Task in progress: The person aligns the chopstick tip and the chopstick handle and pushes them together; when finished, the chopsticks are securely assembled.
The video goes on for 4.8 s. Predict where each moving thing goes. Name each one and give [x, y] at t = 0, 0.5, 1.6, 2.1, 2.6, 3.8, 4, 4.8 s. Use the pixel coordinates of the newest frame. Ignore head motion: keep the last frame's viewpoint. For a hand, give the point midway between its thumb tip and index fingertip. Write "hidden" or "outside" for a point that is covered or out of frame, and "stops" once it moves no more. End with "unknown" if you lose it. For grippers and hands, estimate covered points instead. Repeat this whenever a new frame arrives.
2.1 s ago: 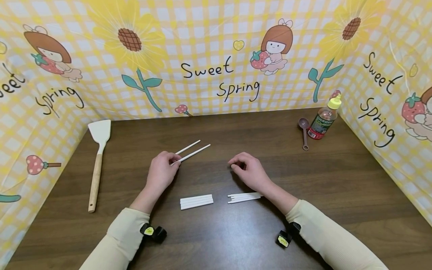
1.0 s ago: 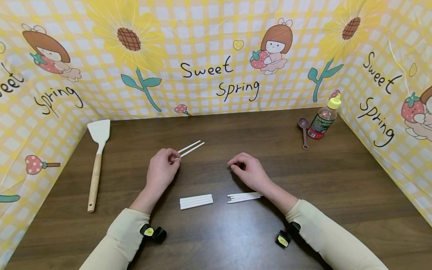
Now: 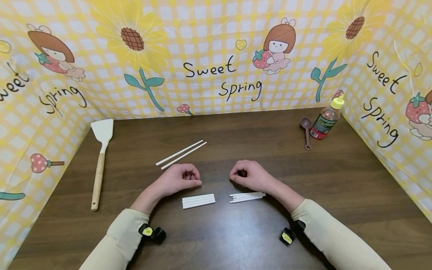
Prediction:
white chopstick handle: [198, 196] [198, 196] [199, 197] [198, 192] [197, 189] [195, 180] [195, 178] [196, 173]
white chopstick tip: [246, 194] [246, 194] [242, 194] [243, 189] [243, 186] [243, 180] [243, 178] [240, 174]
left hand: [193, 181] [192, 187] [193, 193] [193, 189] [193, 189] [191, 181] [192, 178] [197, 173]
right hand: [224, 178] [226, 183] [230, 190] [230, 186] [231, 187] [230, 181] [229, 179] [225, 173]

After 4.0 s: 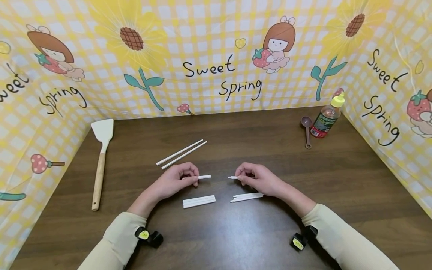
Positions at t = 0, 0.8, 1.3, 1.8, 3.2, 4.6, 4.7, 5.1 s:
white chopstick handle: [195, 178] [197, 173] [196, 175] [200, 176] [205, 178] stops
left hand: [192, 177] [197, 172] [198, 176] [201, 177] [205, 179] stops

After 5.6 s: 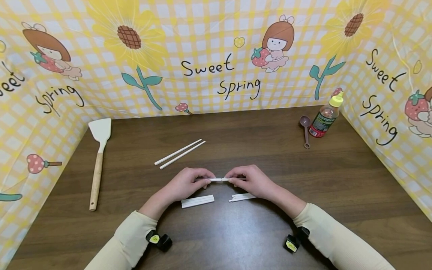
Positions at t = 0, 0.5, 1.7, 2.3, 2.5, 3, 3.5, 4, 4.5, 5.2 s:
white chopstick handle: [205, 179] [205, 179] [206, 180] [205, 180] [205, 180] [205, 178] [205, 177] [200, 169] [190, 161] [177, 160]
white chopstick tip: [234, 179] [234, 179] [234, 180] [234, 181] [234, 180] [234, 178] [233, 178] [226, 166] [212, 153] [200, 147]
left hand: [206, 181] [206, 181] [206, 182] [207, 183] [207, 183] [205, 180] [200, 177] [194, 169] [184, 161] [173, 160]
right hand: [220, 179] [220, 180] [220, 181] [220, 182] [220, 181] [220, 179] [220, 178] [225, 169] stops

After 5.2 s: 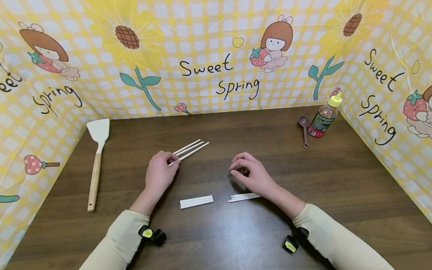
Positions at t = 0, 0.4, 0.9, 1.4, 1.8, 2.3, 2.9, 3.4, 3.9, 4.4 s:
white chopstick handle: [175, 161] [171, 157] [165, 159] stops
white chopstick handle: [196, 198] [196, 198] [196, 198] [196, 198] [196, 198] [196, 198] [196, 198] [196, 194] [196, 189] [197, 188]
white chopstick tip: [245, 194] [245, 194] [245, 194] [245, 194] [245, 194] [245, 194] [245, 194] [244, 189] [242, 186] [242, 185]
left hand: [172, 160] [169, 160] [180, 162] [195, 177] [197, 184] [198, 187] [198, 192] stops
right hand: [223, 171] [223, 172] [223, 175] [224, 180] [225, 185] [228, 188] [229, 192] [228, 187] stops

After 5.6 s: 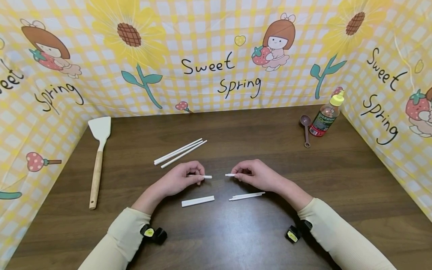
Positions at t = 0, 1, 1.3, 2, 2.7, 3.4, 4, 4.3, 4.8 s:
white chopstick handle: [196, 177] [197, 176] [198, 176] [200, 178] [203, 179] stops
left hand: [197, 177] [199, 176] [199, 177] [201, 179] [204, 180] stops

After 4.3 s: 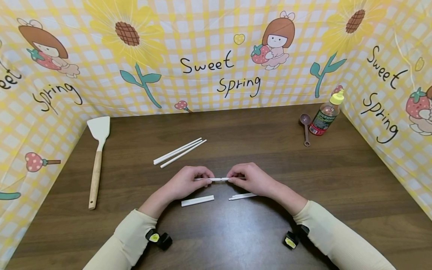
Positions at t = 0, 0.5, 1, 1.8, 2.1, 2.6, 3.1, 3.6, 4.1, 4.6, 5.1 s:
white chopstick handle: [205, 179] [205, 179] [205, 179] [206, 180] [207, 179] [206, 179] [207, 180] [206, 179] [205, 178] [205, 175] [201, 167]
white chopstick tip: [235, 178] [235, 178] [234, 179] [234, 180] [234, 180] [234, 180] [234, 179] [234, 179] [234, 178] [234, 175] [227, 163]
left hand: [205, 181] [206, 181] [206, 181] [207, 181] [207, 181] [207, 181] [206, 180] [206, 179] [205, 179] [203, 176] [194, 167]
right hand: [220, 180] [220, 180] [220, 180] [220, 181] [220, 181] [219, 181] [219, 181] [219, 180] [219, 179] [221, 175] [228, 164]

